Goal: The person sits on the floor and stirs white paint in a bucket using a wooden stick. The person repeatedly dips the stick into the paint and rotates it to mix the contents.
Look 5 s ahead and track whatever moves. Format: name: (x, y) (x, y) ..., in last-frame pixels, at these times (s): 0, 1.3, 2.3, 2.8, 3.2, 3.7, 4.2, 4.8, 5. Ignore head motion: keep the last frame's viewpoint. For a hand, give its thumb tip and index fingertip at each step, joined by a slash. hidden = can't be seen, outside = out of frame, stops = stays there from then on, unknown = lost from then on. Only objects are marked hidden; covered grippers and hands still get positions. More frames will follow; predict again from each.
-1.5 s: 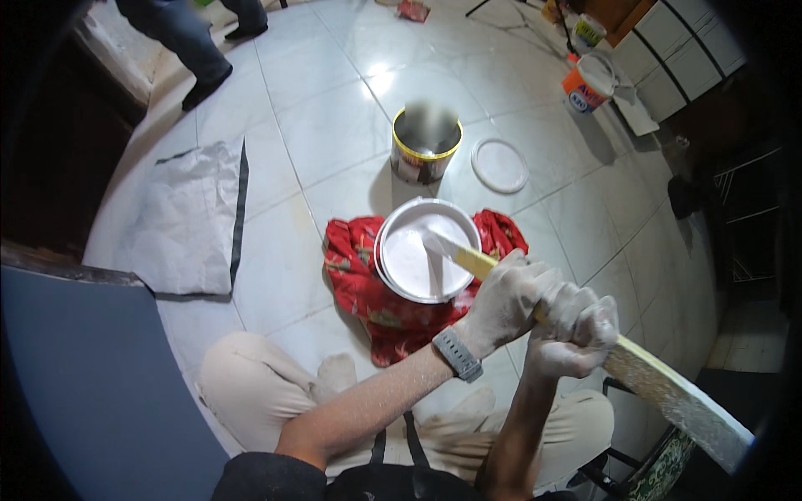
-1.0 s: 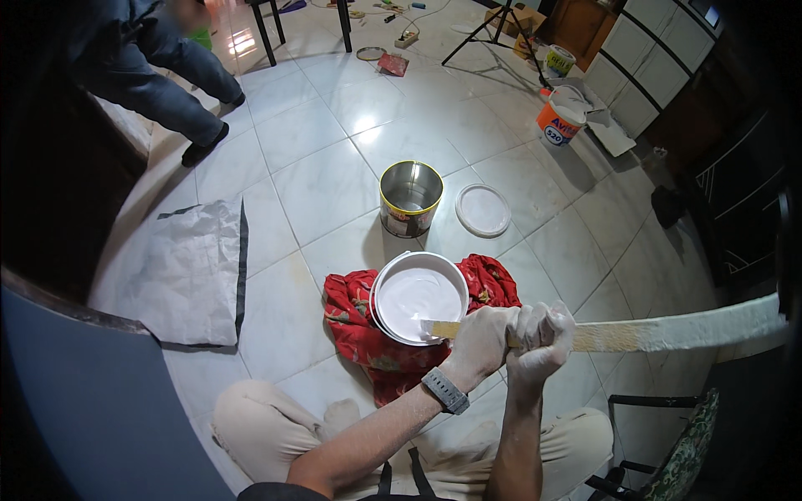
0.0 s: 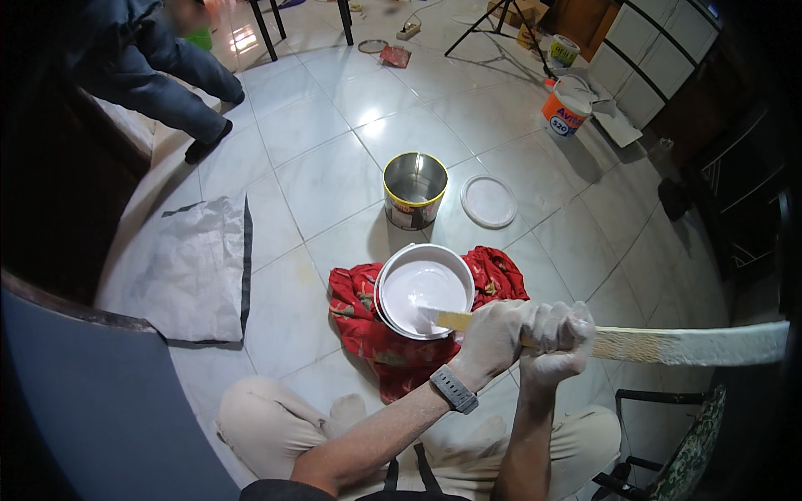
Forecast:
long wooden stirring stick: (529, 334) (527, 332) (517, 325) (521, 325) (514, 324) (520, 325) (517, 320) (559, 346) (548, 341)
left hand: (530, 330)/(526, 326) (542, 321)/(537, 317) (535, 315)/(530, 309) (525, 318)/(523, 313) (533, 317)/(529, 310) (525, 318)/(523, 312) (532, 317)/(527, 310) (567, 330)/(566, 328) (558, 326)/(555, 324)
right hand: (578, 315)/(569, 336) (578, 322)/(570, 345) (554, 312)/(550, 333) (568, 300)/(562, 324) (551, 309)/(546, 332) (568, 306)/(561, 327) (554, 297)/(550, 322) (628, 343)/(610, 364) (601, 333)/(589, 352)

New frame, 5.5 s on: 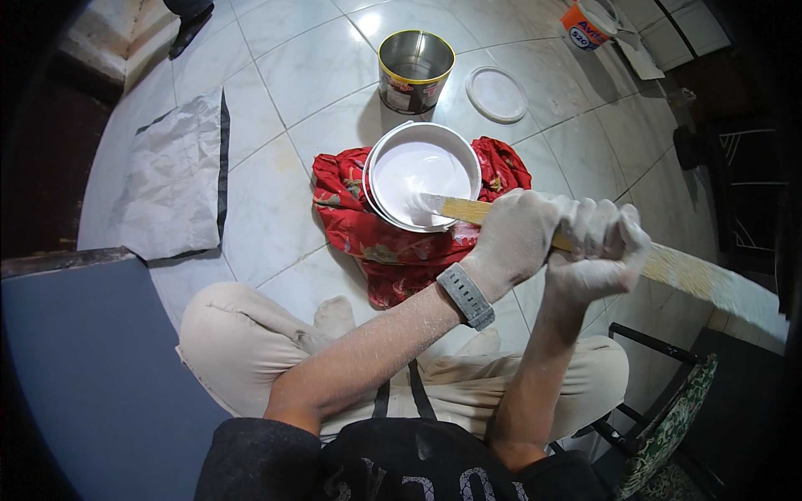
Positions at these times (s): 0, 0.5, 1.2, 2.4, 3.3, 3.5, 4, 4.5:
long wooden stirring stick: (560, 235) (561, 239) (574, 245) (535, 222) (537, 222) (541, 221) (604, 264) (606, 274)
left hand: (561, 233)/(559, 227) (572, 225)/(569, 224) (576, 231)/(574, 228) (551, 216)/(547, 208) (553, 217)/(549, 209) (548, 223)/(544, 214) (627, 264)/(624, 260) (678, 342)/(669, 326)
right hand: (630, 217)/(616, 246) (624, 234)/(610, 261) (651, 241)/(630, 268) (587, 206)/(578, 233) (592, 204)/(582, 232) (595, 198)/(588, 224) (710, 290)/(686, 319) (736, 410)/(709, 428)

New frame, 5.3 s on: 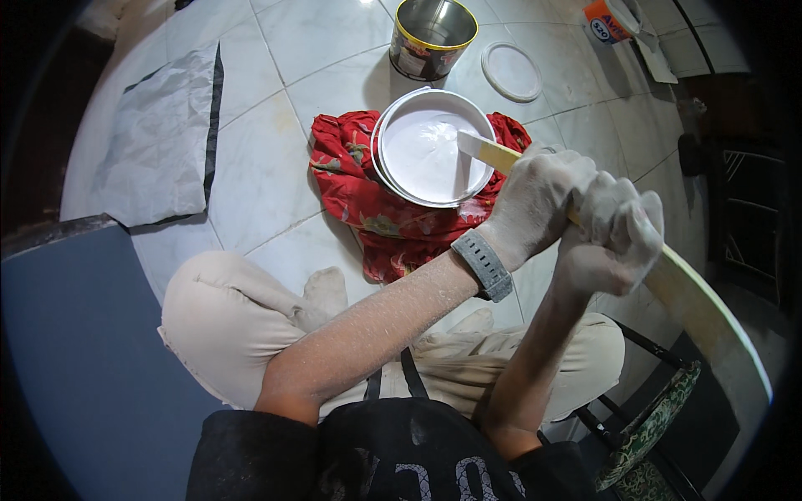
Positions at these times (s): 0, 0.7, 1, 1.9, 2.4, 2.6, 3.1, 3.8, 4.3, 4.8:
long wooden stirring stick: (574, 213) (606, 245) (582, 220) (574, 211) (587, 221) (597, 235) (564, 204) (563, 206) (580, 223) (623, 269)
left hand: (588, 197)/(584, 194) (609, 223)/(607, 217) (590, 203)/(587, 203) (585, 203)/(582, 199) (583, 215)/(579, 208) (599, 217)/(599, 209) (564, 202)/(560, 196) (574, 200)/(571, 198) (573, 214)/(572, 213) (635, 264)/(635, 259)
right hand: (638, 207)/(622, 236) (695, 263)/(668, 281) (649, 220)/(631, 243) (642, 211)/(624, 235) (665, 213)/(645, 240) (679, 251)/(654, 271) (626, 180)/(615, 209) (627, 201)/(611, 223) (649, 215)/(633, 242) (715, 310)/(687, 327)

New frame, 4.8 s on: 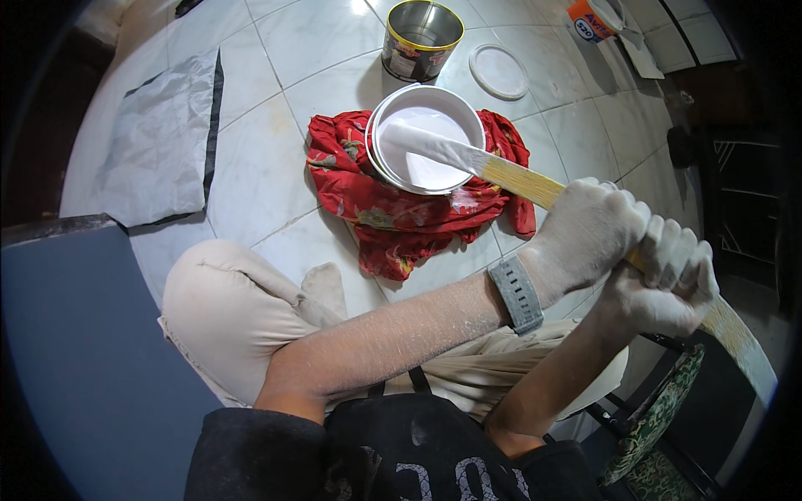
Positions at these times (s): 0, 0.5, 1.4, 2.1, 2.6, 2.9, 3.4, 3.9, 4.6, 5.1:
long wooden stirring stick: (614, 238) (599, 223) (552, 179) (576, 197) (539, 177) (570, 177) (526, 107) (504, 109) (504, 113) (560, 180)
left hand: (626, 234)/(625, 229) (602, 217)/(601, 210) (559, 181)/(555, 177) (585, 190)/(580, 183) (557, 188)/(549, 178) (569, 172)/(574, 168) (539, 117)/(516, 122) (526, 119)/(507, 125) (531, 121)/(511, 127) (550, 180)/(554, 164)
right hand: (710, 266)/(684, 286) (679, 218)/(660, 246) (607, 144)/(600, 178) (644, 191)/(627, 218) (587, 156)/(582, 179) (640, 178)/(613, 175) (743, 374)/(711, 329) (706, 399)/(678, 341) (671, 432)/(661, 349) (670, 167)/(632, 148)

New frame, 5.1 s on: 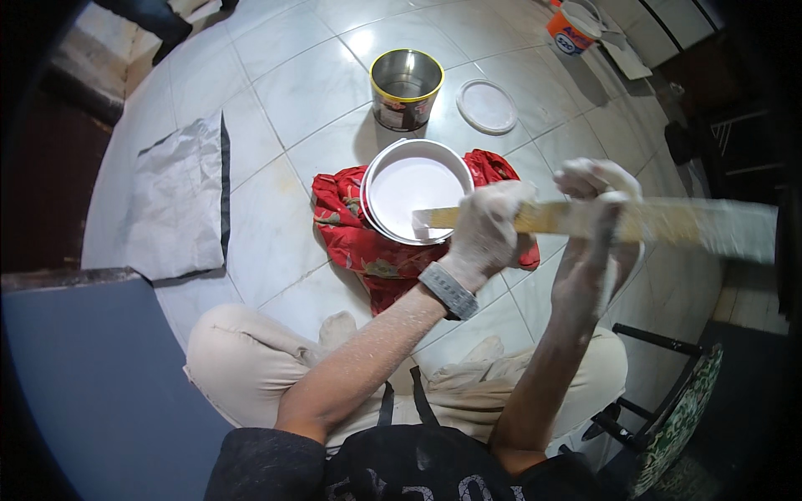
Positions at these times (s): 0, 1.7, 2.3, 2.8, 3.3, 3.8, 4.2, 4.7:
long wooden stirring stick: (539, 218) (549, 203) (492, 169) (552, 187) (508, 220) (535, 219) (527, 218) (556, 245)
left hand: (530, 220)/(531, 203) (548, 208)/(540, 197) (548, 192)/(542, 174) (543, 219)/(537, 196) (506, 215)/(502, 204) (540, 206)/(548, 202) (523, 214)/(522, 211) (567, 220)/(562, 216)
right hand: (631, 196)/(596, 181) (598, 166)/(581, 157) (597, 150)/(586, 162) (590, 195)/(576, 232) (572, 173)/(561, 220) (610, 187)/(588, 227) (584, 175)/(571, 219) (633, 231)/(607, 265)

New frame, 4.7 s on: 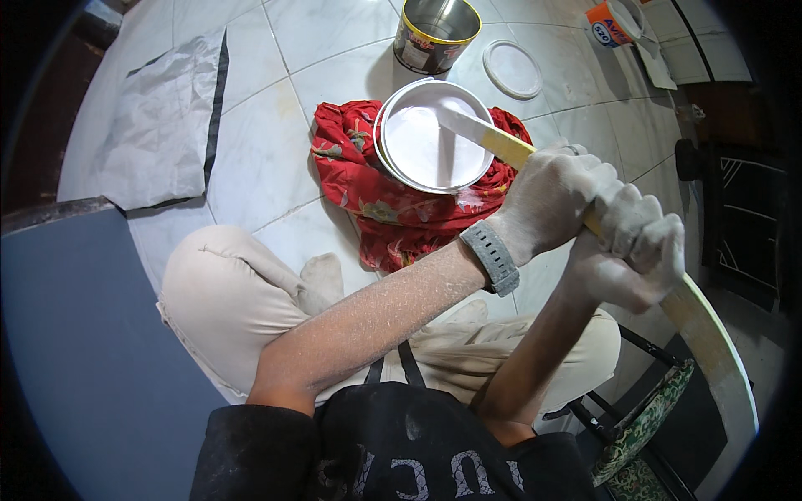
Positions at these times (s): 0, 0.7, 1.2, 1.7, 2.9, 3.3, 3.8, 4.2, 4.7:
long wooden stirring stick: (591, 222) (583, 211) (582, 215) (581, 212) (572, 201) (561, 190) (614, 250) (578, 209) (597, 225)
left hand: (600, 200)/(598, 195) (584, 209)/(582, 198) (592, 204)/(586, 197) (581, 204)/(579, 196) (586, 194)/(584, 182) (566, 194)/(562, 184) (620, 227)/(616, 223) (584, 205)/(583, 196) (598, 213)/(594, 206)
right hand: (676, 230)/(643, 256) (664, 200)/(639, 232) (657, 211)/(631, 238) (663, 204)/(637, 231) (648, 206)/(624, 230) (624, 171)/(606, 202) (698, 277)/(668, 288) (647, 212)/(626, 231) (674, 223)/(651, 249)

